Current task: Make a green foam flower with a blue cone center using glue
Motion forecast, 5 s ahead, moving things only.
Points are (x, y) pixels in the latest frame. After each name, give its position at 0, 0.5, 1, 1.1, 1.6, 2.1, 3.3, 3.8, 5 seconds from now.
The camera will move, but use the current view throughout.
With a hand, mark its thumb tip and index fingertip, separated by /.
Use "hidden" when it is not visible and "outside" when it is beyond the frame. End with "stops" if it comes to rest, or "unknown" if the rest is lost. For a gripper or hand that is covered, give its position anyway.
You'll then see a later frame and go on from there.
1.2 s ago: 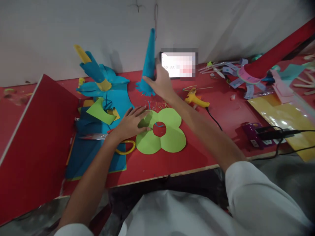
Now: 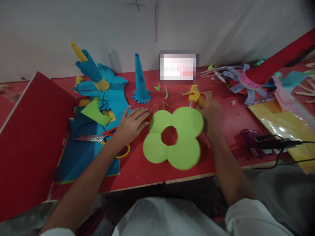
green four-petal foam flower: (171, 137) (176, 148) (176, 147) (176, 147) (175, 151) (176, 154) (160, 134) (161, 131) (161, 129)
yellow hot glue gun: (195, 96) (187, 100) (197, 90) (200, 90) (202, 90) (192, 94) (179, 104) (186, 99) (178, 107)
blue foam sheet offcut: (117, 104) (117, 104) (117, 104) (117, 104) (117, 104) (117, 104) (117, 104) (117, 104) (124, 103)
left hand: (148, 123)/(151, 115) (160, 141)/(162, 121) (159, 139)/(157, 127) (161, 145)/(155, 129) (154, 142)/(155, 134) (155, 139)/(158, 131) (140, 116)/(141, 104) (155, 135)/(161, 122) (146, 124)/(142, 117)
right hand: (199, 104)/(201, 95) (191, 107)/(190, 99) (201, 104)/(202, 90) (202, 103)/(205, 89) (199, 99)/(202, 92) (186, 100)/(186, 100) (174, 110)/(177, 107) (179, 106)/(177, 104) (173, 114)/(172, 115)

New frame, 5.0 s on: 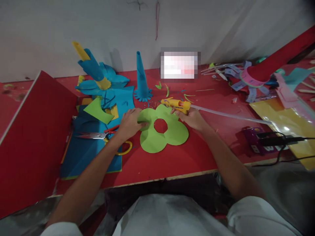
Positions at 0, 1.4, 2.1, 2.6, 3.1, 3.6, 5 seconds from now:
green four-petal foam flower: (161, 127) (158, 123) stops
yellow hot glue gun: (178, 105) (166, 120) (170, 117) (170, 117) (173, 115) (173, 118) (171, 117)
left hand: (147, 122)/(143, 115) (140, 112)/(137, 115) stops
right hand: (174, 111)/(173, 113) (164, 126)/(170, 123) (168, 121)/(176, 121) (169, 122)/(174, 121) (172, 120)/(173, 117) (171, 122)/(172, 119) (169, 122)/(175, 121)

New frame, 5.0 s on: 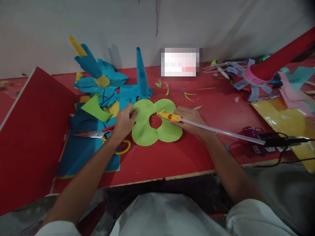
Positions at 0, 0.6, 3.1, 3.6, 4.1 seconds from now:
yellow hot glue gun: (170, 117) (173, 115) (179, 119) (179, 121) (176, 124)
right hand: (168, 121)/(175, 120) (172, 119)/(176, 119) (177, 124)/(175, 123) (176, 127)/(179, 127) (174, 129)/(171, 127)

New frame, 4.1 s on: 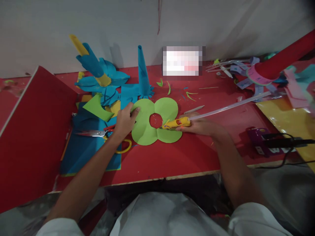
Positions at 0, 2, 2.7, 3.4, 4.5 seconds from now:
yellow hot glue gun: (178, 123) (172, 127) (168, 128) (164, 127) (162, 123)
right hand: (176, 129)/(173, 126) (170, 132)/(176, 131) (165, 132)/(173, 131) (162, 134)/(167, 130) (160, 129)/(168, 127)

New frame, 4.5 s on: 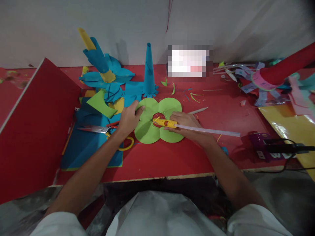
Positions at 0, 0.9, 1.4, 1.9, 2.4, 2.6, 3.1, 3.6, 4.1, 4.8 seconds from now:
yellow hot glue gun: (166, 123) (165, 120) (168, 117) (175, 113) (192, 105) (194, 106) (195, 106) (214, 97) (217, 103) (217, 103)
left hand: (143, 107)/(140, 111) (144, 108)/(140, 112) (143, 108)/(140, 111) (143, 107)/(139, 111) (142, 105)/(134, 110) stops
right hand: (164, 128)/(171, 126) (164, 124)/(171, 124) (166, 120)/(172, 122) (172, 116)/(175, 117) (192, 110)/(192, 105) (195, 112)/(195, 107) (203, 111)/(197, 103) (217, 102)/(218, 98) (189, 103)/(188, 102) (182, 107)/(184, 110)

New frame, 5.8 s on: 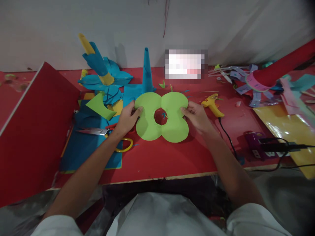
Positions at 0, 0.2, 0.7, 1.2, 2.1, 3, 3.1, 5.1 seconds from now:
green four-petal foam flower: (161, 117) (163, 114) (163, 115) (165, 114) (161, 116) (182, 110) (185, 109) (206, 104)
blue cone with fringed base: (147, 74) (147, 74) (147, 74) (147, 74) (147, 74) (147, 74) (149, 77) (158, 94)
left hand: (144, 108)/(141, 108) (141, 105)/(137, 108) (143, 106)/(138, 103) (140, 111)/(143, 108) (141, 112)/(141, 107) (144, 87)/(135, 73) (152, 78)/(141, 59) (171, 112)/(174, 113)
right hand: (180, 108)/(180, 109) (184, 105)/(183, 107) (182, 105)/(182, 107) (188, 107)/(184, 107) (183, 111)/(182, 111) (204, 101)/(200, 97) (206, 99)/(204, 95) (228, 93)/(229, 83)

